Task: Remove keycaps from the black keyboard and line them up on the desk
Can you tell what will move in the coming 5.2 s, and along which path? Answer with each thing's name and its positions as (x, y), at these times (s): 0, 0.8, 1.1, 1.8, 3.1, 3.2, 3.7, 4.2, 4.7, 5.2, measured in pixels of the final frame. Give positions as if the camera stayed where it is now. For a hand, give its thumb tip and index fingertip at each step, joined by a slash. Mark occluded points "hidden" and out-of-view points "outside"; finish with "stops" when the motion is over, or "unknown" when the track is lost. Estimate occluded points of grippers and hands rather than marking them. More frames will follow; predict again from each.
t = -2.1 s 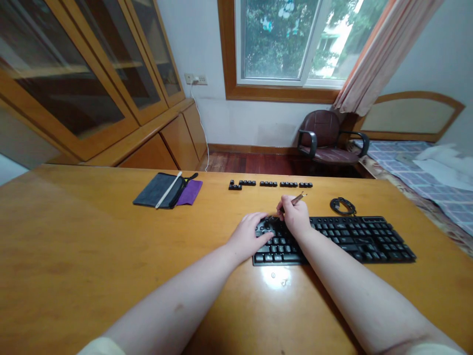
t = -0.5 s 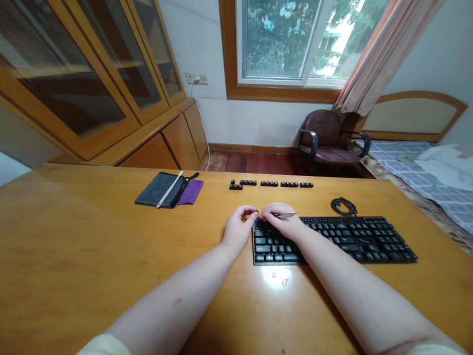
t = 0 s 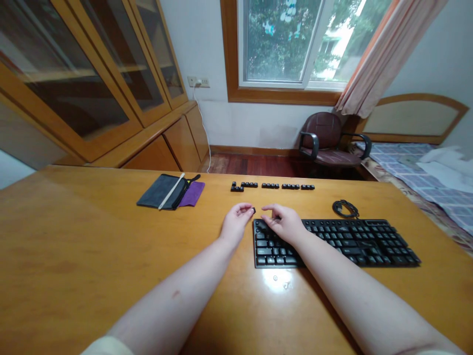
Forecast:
black keycap: (253, 210) (253, 200) (254, 199) (254, 196) (246, 188) stops
left hand: (253, 210)/(250, 206) (254, 204)/(255, 198) (251, 186)/(256, 182) (255, 199)/(257, 194) (247, 191)/(248, 188) (247, 191)/(248, 188) (246, 191)/(248, 189) (223, 178)/(223, 170) (222, 173)/(229, 170) unknown

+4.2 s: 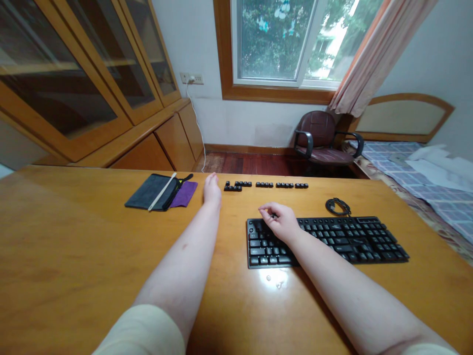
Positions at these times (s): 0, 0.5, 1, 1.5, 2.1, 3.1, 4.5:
black keyboard: (324, 242) (324, 242) (324, 242) (324, 242) (324, 240) (315, 247) (310, 246)
thin metal prying tool: (273, 216) (273, 216) (273, 215) (273, 216) (293, 203) (276, 212) (263, 223)
right hand: (262, 212)/(260, 212) (262, 212)/(260, 212) (262, 212)/(260, 212) (262, 212)/(260, 212) (292, 194)/(275, 204) (261, 211)/(266, 218) (252, 233)/(258, 235)

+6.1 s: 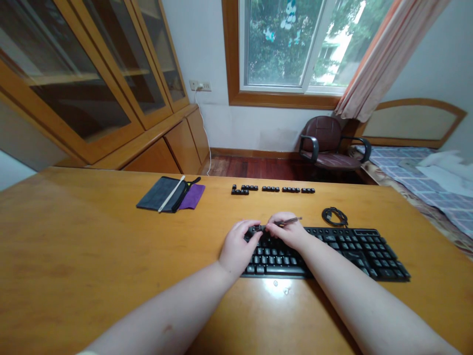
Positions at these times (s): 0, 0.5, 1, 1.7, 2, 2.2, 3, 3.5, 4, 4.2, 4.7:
black keycap: (259, 229) (262, 231) (262, 232) (261, 232) (262, 231) (260, 228) (259, 229) (259, 229) (260, 228) (260, 227) (254, 202)
left hand: (259, 233)/(260, 224) (263, 237)/(265, 227) (263, 236)/(265, 226) (262, 236)/(264, 226) (262, 234)/(267, 226) (260, 233)/(261, 222) (259, 231)/(264, 227) (260, 230)/(265, 224) (257, 229)/(259, 222) (258, 230)/(259, 222) (252, 205)/(256, 199)

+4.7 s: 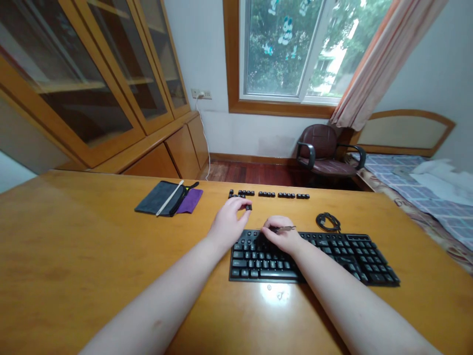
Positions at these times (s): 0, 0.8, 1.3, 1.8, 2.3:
black keycap: (249, 207) (252, 204) (250, 200) stops
left hand: (248, 210)/(252, 204) (252, 207)/(255, 204) (249, 202)/(251, 198) (248, 200)/(249, 196) (247, 201)/(247, 192)

